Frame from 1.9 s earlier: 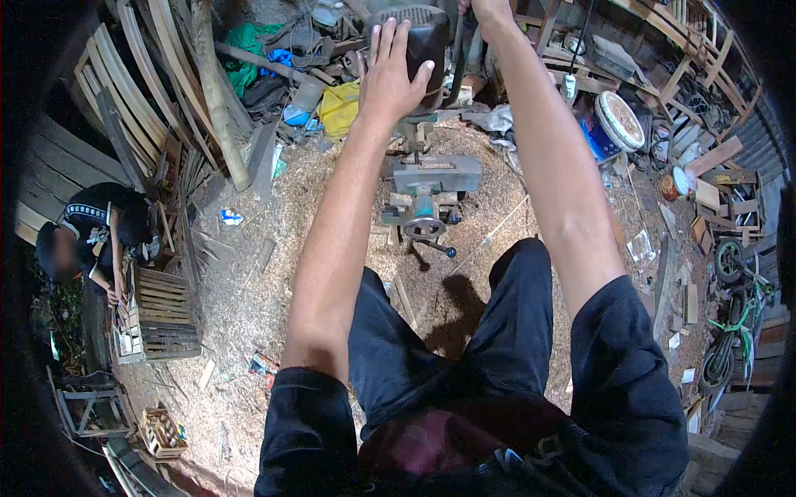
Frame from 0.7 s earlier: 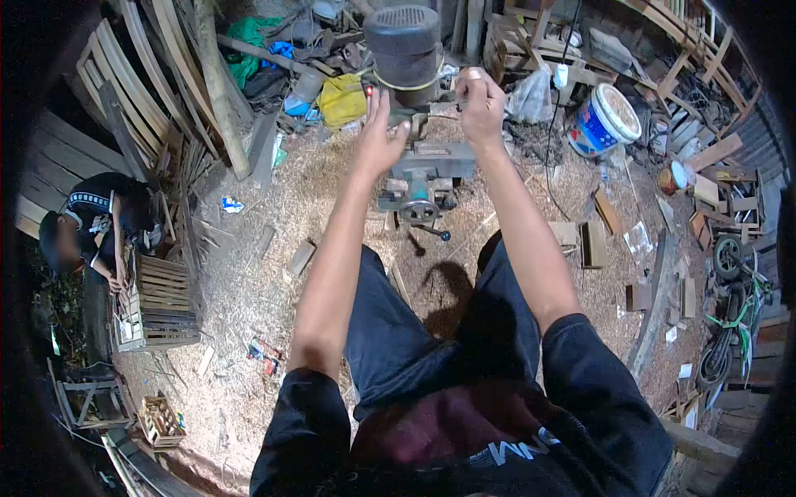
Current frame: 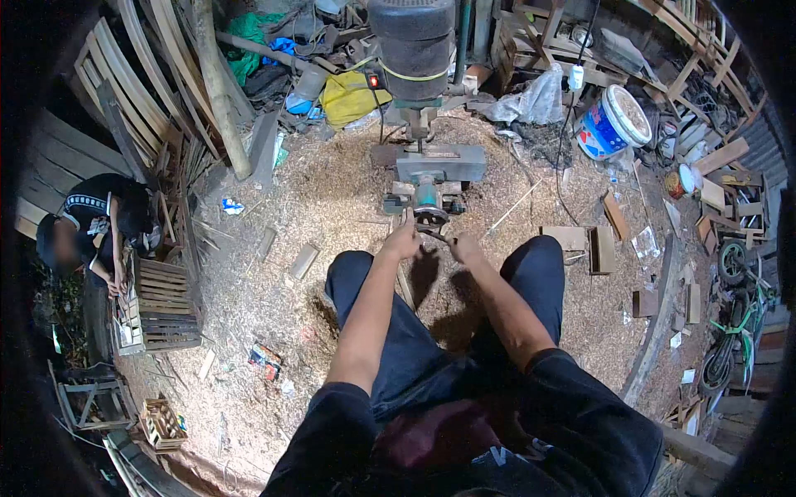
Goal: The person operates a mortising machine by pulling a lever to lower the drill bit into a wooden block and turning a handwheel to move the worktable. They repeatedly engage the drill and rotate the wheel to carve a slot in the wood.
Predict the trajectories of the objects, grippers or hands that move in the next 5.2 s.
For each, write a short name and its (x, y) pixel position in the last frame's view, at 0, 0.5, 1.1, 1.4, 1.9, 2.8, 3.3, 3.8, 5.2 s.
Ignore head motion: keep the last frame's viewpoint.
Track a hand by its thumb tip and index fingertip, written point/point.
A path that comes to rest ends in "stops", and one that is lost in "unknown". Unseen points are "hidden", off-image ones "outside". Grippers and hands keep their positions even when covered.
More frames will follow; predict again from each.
long metal feed lever: (464, 40) (464, 40) (464, 40) (464, 40) (464, 20) (473, 81) (471, 86) (462, 42) (462, 42)
left hand: (422, 238)/(406, 208) (423, 238)/(407, 206) (421, 235)/(408, 206) (404, 156)/(383, 128) (433, 44)/(402, 1) (412, 126)/(385, 97) (410, 164)/(390, 133) (415, 224)/(402, 201) (404, 195)/(394, 172)
right hand: (448, 241)/(459, 240) (446, 244)/(453, 244) (459, 243)/(466, 245) (471, 137)/(477, 137) outside (495, 39)/(481, 63) (491, 72)/(481, 95) (461, 159)/(462, 157) (469, 193)/(474, 196)

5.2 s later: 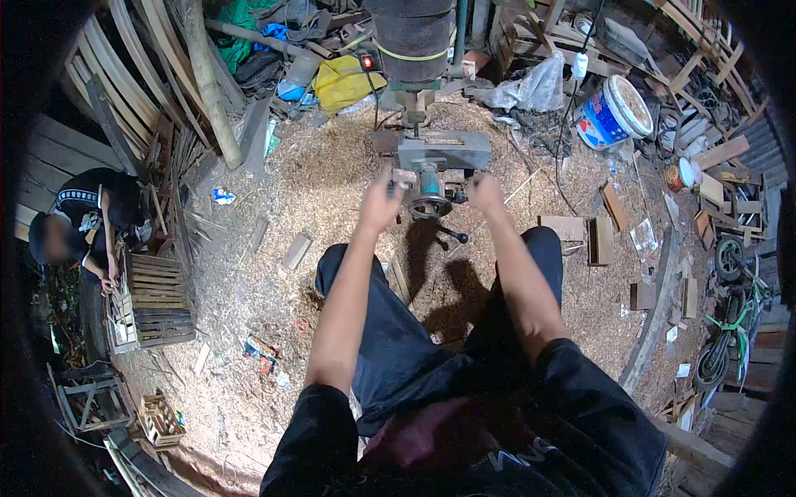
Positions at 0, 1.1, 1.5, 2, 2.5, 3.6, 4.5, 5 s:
long metal feed lever: (461, 31) (473, 17) (479, 10) (481, 44) (480, 69) (462, 31) stops
dark cylindrical drill motor head: (413, 32) (417, 19) (419, 11) (415, 18) stops

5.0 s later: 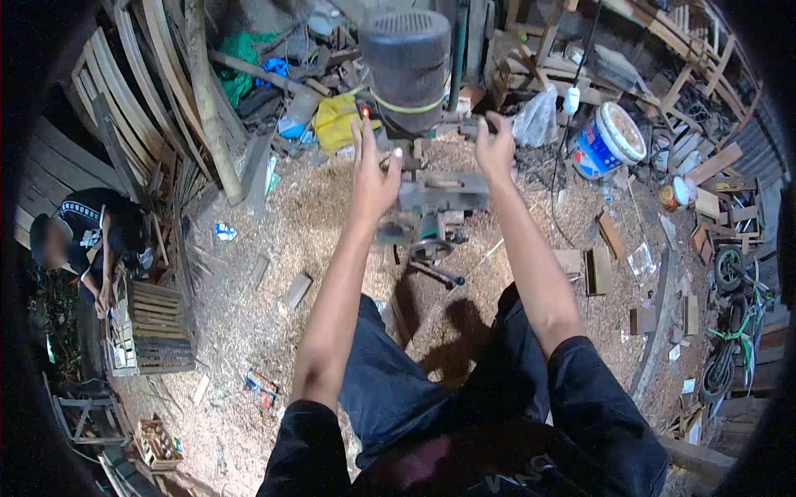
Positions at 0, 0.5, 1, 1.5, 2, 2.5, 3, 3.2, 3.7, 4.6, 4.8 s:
long metal feed lever: (458, 56) (458, 49) (463, 78) (467, 107) (471, 123) (458, 77) (458, 77) (458, 77) (458, 77) (458, 77) (460, 50)
dark cylindrical drill motor head: (405, 68) (407, 62) (410, 78) (412, 87) (414, 88) (408, 81) (408, 81) (408, 81) (408, 81) (408, 81) (419, 68)
left hand: (397, 152)/(366, 120) (421, 76)/(389, 28) (420, 102)/(387, 59) (414, 154)/(385, 114) (407, 218)/(387, 186) (408, 255)/(392, 230) (421, 258)/(407, 239) (420, 253)/(408, 239) (424, 255)/(411, 237) (407, 71)/(374, 37) (416, 62)/(388, 24)
right hand: (481, 125)/(489, 117) outside outside/(473, 19) (492, 35)/(480, 69) (501, 81)/(482, 109) (480, 147)/(481, 142) (460, 283)/(465, 287) (457, 285)/(464, 288) (456, 287)/(465, 289) (468, 26)/(481, 29) outside

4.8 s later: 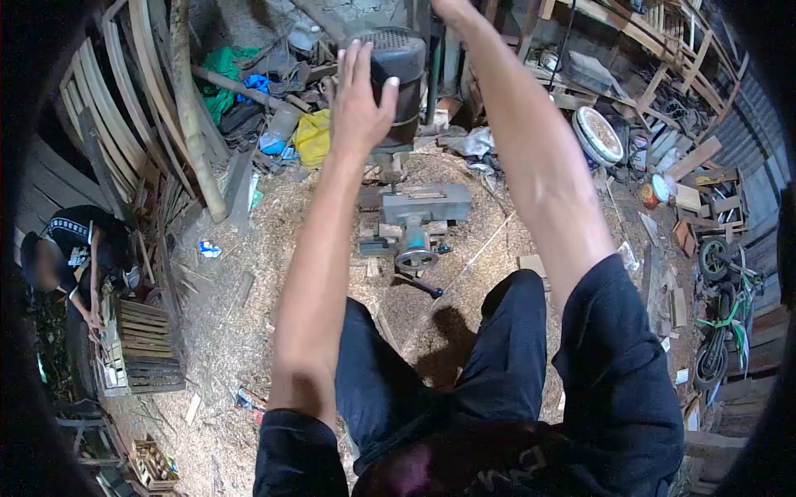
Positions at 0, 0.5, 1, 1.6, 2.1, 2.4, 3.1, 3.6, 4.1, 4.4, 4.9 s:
long metal feed lever: (435, 65) (441, 91) (443, 116) (446, 122) (435, 83) (435, 83) (435, 83) (435, 83) (435, 83) (435, 56) (438, 74)
dark cylindrical drill motor head: (396, 84) (390, 89) (386, 96) (385, 99) (383, 87) (383, 87) (383, 87) (383, 87) (383, 87) (383, 87) (389, 84)
left hand: (393, 79)/(366, 43) (396, 94)/(361, 58) (397, 144)/(370, 109) unknown
right hand: outside (457, 8)/(443, 34) (457, 50)/(445, 74) (469, 97)/(456, 126) (462, 156)/(461, 150) (444, 270)/(451, 273) (436, 290)/(443, 299) (439, 288)/(444, 297) (465, 143)/(461, 149) outside outside/(431, 8)

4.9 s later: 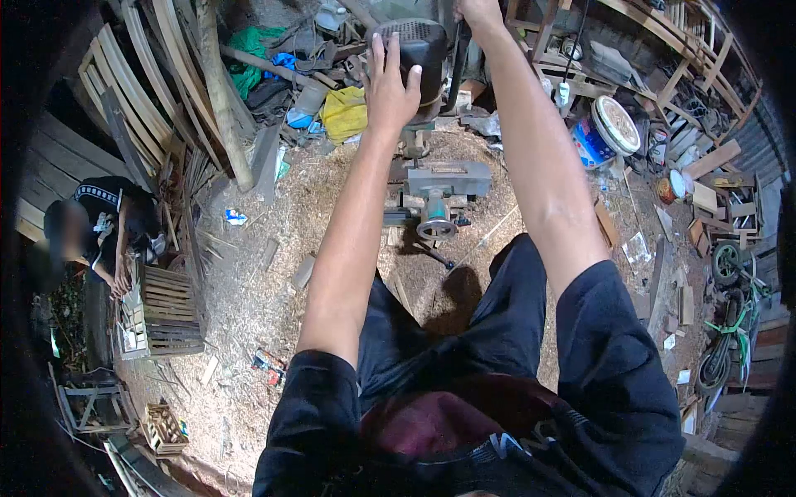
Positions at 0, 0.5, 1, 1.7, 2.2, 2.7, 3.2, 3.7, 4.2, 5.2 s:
long metal feed lever: (459, 60) (460, 79) (465, 98) (465, 113) (467, 104) (447, 81) stops
crank handle with black ball knob: (438, 256) (438, 256) (438, 256) (438, 256) (438, 256) (438, 256) (438, 255) (440, 262) (439, 257) (397, 249)
round metal handwheel: (435, 229) (435, 229) (435, 229) (435, 229) (435, 229) (435, 229) (437, 227) (437, 228) (436, 229) (408, 232)
dark cylindrical drill motor head: (414, 67) (410, 68) (414, 79) (415, 92) (414, 84) stops
left hand: (419, 70)/(396, 38) (432, 111)/(398, 75) (424, 132)/(394, 99) (419, 166)/(393, 138) (410, 188)/(386, 160) (417, 216)/(403, 197) (425, 232)/(417, 222) (429, 234)/(417, 219) (429, 238)/(415, 221) (378, 233)/(384, 238)
right hand: outside/(451, 1) (467, 10)/(460, 29) (476, 37)/(469, 64) (477, 79)/(464, 95) (482, 64)/(468, 77) (467, 147)/(467, 147) (448, 254)/(453, 260) (444, 255)/(453, 264) (445, 253)/(450, 261) (417, 229)/(401, 240)

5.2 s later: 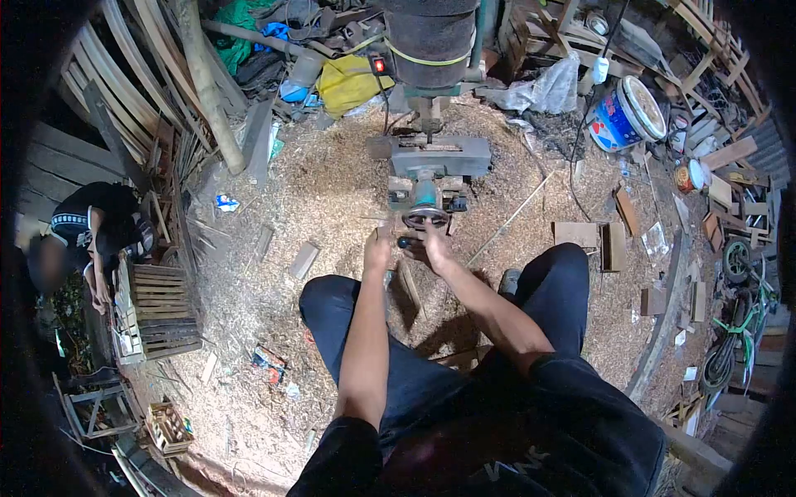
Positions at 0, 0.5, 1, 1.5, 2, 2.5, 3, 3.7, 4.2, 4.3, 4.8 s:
crank handle with black ball knob: (408, 241) (406, 235) (409, 236) (395, 238) (392, 247) (395, 245) (399, 243) (432, 241) stops
left hand: (385, 224)/(392, 228) (405, 245)/(400, 241) (409, 241)/(399, 240) (389, 254)/(378, 239) (391, 251)/(386, 250) (384, 248)/(387, 258) (382, 243)/(380, 252) (437, 235)/(425, 232) (403, 117)/(374, 68) (405, 126)/(382, 86) (412, 200)/(399, 205)
right hand: (431, 218)/(411, 230) (454, 231)/(450, 236) (443, 242)/(445, 245) (434, 254)/(438, 257) (439, 256)/(441, 263) (441, 253)/(443, 255) (448, 260)/(451, 262) (470, 217)/(469, 222) (467, 107)/(465, 102) (469, 120)/(467, 118) (444, 205)/(457, 212)

